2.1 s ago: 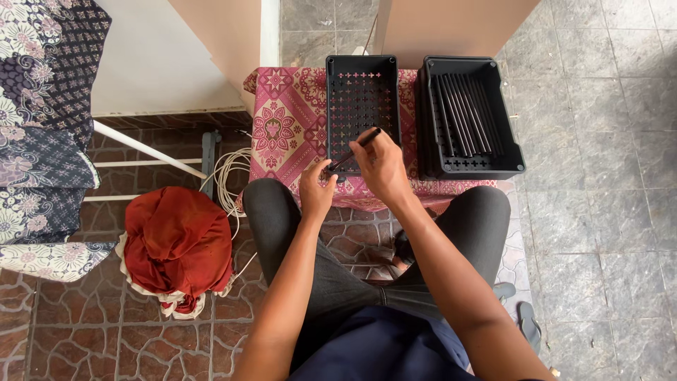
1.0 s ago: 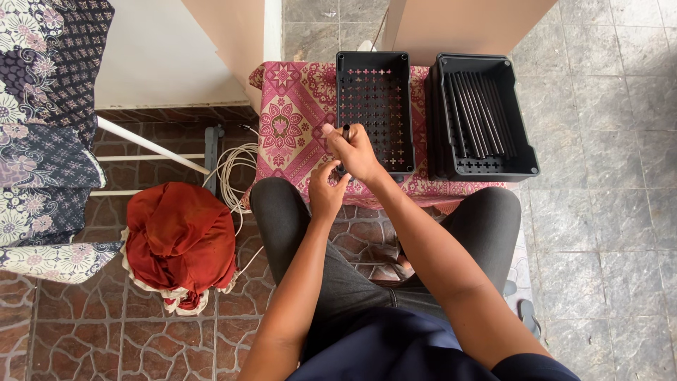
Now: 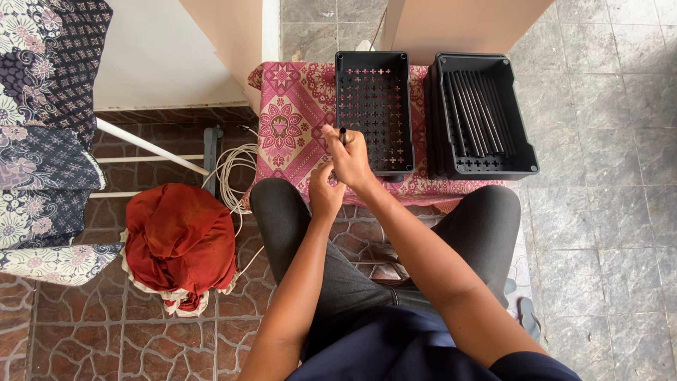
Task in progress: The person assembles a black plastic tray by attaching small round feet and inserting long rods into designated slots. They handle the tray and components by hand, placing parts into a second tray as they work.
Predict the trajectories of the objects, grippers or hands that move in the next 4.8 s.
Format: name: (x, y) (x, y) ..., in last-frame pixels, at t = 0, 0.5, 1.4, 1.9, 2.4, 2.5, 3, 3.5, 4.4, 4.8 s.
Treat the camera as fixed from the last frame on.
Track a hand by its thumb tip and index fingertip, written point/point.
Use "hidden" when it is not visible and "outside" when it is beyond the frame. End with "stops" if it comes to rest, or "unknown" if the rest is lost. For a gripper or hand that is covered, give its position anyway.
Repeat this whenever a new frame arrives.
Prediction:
long black rod: (342, 149) (344, 148) (342, 151) (345, 152) (342, 150) (341, 150) (341, 149) (341, 149) (341, 151) (383, 116)
left hand: (347, 175)/(339, 161) (349, 175)/(339, 163) (345, 177)/(341, 167) (348, 174)/(339, 161) (347, 176)/(337, 162) (345, 178)/(338, 162) (347, 175)/(338, 160) (346, 175)/(338, 161) (348, 175)/(338, 164) (355, 165)/(318, 139)
right hand: (326, 129)/(341, 154) (337, 134)/(340, 137) (343, 122)/(341, 144) (333, 122)/(352, 147) (337, 120)/(348, 146) (340, 118)/(346, 146) (329, 125)/(348, 149) (334, 132)/(345, 150) (336, 159)/(339, 152) (370, 120)/(365, 115)

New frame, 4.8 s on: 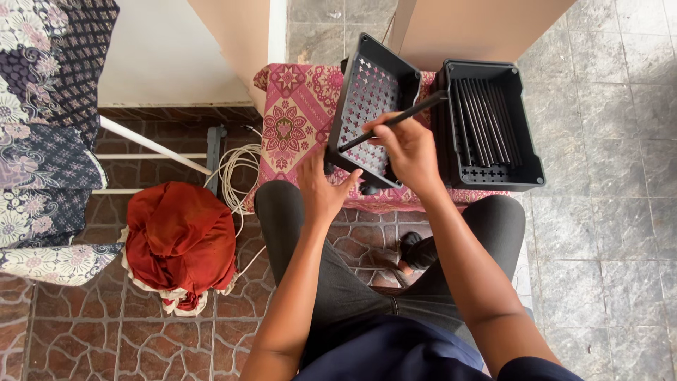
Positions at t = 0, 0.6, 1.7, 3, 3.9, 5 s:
long black rod: (391, 122) (460, 158) (446, 182) (327, 125) (348, 153) (337, 150)
left hand: (360, 169)/(323, 142) (386, 164)/(347, 128) (385, 184)/(370, 130) (342, 158)/(337, 150) (373, 183)/(355, 158) (452, 196)/(450, 188)
right hand: (378, 125)/(373, 121) (447, 155)/(441, 152) (406, 180)/(405, 170) (405, 158)/(410, 145) (394, 180)/(412, 157) (511, 153)/(517, 143)

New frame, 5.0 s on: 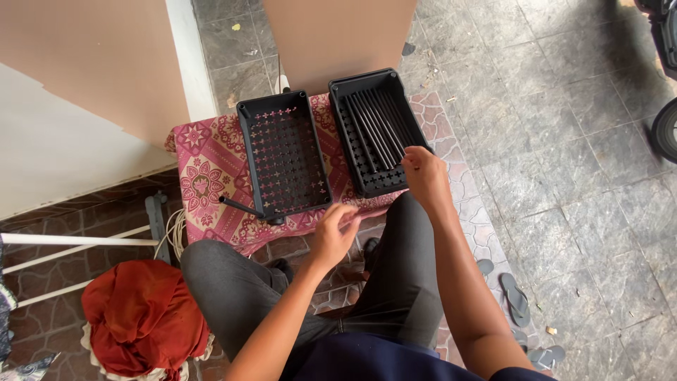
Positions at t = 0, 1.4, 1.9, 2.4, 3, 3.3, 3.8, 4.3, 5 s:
long black rod: hidden hidden (394, 143) (410, 191) (358, 219) (355, 219) (344, 220) (327, 195) (315, 191)
left hand: (361, 218)/(358, 210) (389, 175)/(385, 162) (394, 172)/(385, 145) (365, 189)/(363, 176) (314, 207)/(306, 200) (313, 206)/(305, 209) stops
right hand: (403, 162)/(407, 150) (401, 167)/(407, 165) (403, 174)/(408, 171) (443, 185)/(429, 187) (346, 219)/(347, 209) (345, 221)/(347, 210) (334, 222)/(337, 214) (319, 198)/(328, 192) (310, 182)/(307, 176)

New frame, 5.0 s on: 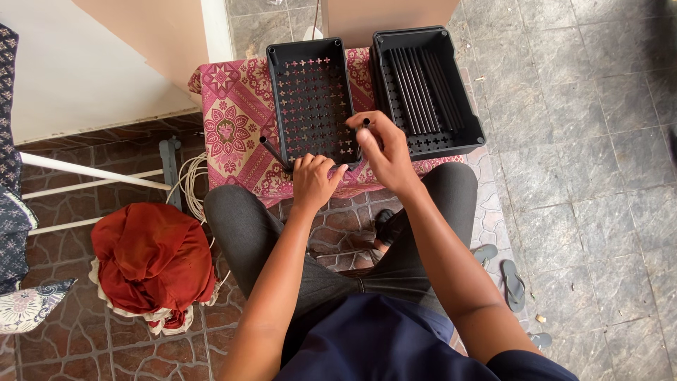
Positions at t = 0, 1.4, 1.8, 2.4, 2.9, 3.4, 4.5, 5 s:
right hand: (360, 130)/(354, 124) (356, 151)/(357, 137) (358, 153)/(357, 144) (356, 145)/(358, 137) (352, 122)/(369, 146) (360, 110)/(362, 141) (361, 104)/(372, 137) (357, 106)/(368, 137)

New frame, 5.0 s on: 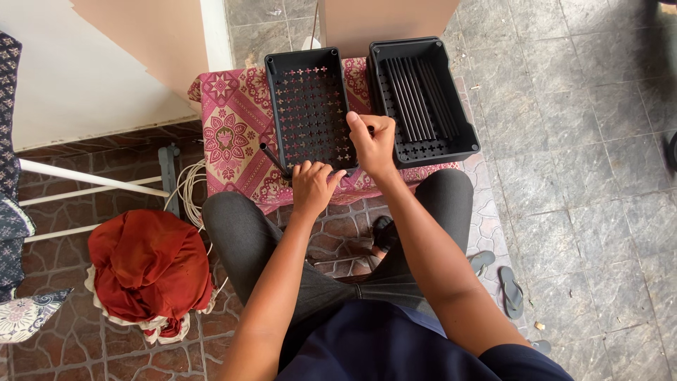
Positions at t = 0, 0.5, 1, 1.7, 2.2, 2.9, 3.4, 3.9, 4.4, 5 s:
black perforated tray with wheels: (310, 110) (309, 110) (312, 113) (314, 114) (315, 111) (300, 127) (300, 150) (302, 138) (323, 136) (320, 123)
long black rod: (274, 160) (274, 160) (277, 158) (280, 157) (282, 154) (223, 145) (207, 105) (260, 37) (352, 30) (347, 12)
long black rod: (364, 147) (362, 146) (367, 143) (371, 138) (371, 137) (309, 177) (227, 185) (205, 97) (271, 40) (264, 28)
left hand: (344, 172)/(329, 174) (345, 172)/(329, 175) (337, 171)/(329, 165) (293, 172)/(287, 172) (301, 174)/(278, 177) (291, 185)/(291, 184) (242, 178)/(238, 184) (306, 177)/(271, 165) (294, 163)/(284, 147) (295, 161)/(285, 148)
right hand: (354, 112)/(365, 142) (362, 105)/(363, 136) (349, 160)/(369, 134) (357, 160)/(359, 154) (354, 167)/(356, 157) (344, 168)/(355, 140) (360, 159)/(372, 150) (330, 194)/(338, 194) (354, 177)/(367, 160) (355, 166)/(365, 158)

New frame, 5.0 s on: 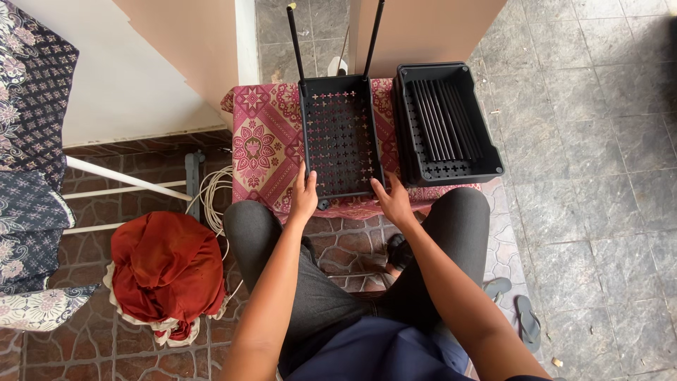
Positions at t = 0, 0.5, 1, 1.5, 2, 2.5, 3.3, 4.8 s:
long black rod: hidden hidden hidden hidden (434, 108) (429, 111) (416, 173) (392, 168)
left hand: (314, 171)/(305, 158) (310, 177)/(312, 179) (317, 179)/(313, 194) (321, 173)/(297, 166) (434, 167)/(429, 144) (430, 162)/(423, 134) (387, 181)/(376, 174) (363, 190)/(364, 182)
right hand: (373, 180)/(382, 173) (373, 178)/(379, 184) (366, 185)/(382, 177) (371, 188)/(384, 174) (438, 147)/(441, 140) (436, 144)/(443, 144) (461, 168)/(448, 172) (391, 145)/(394, 170)

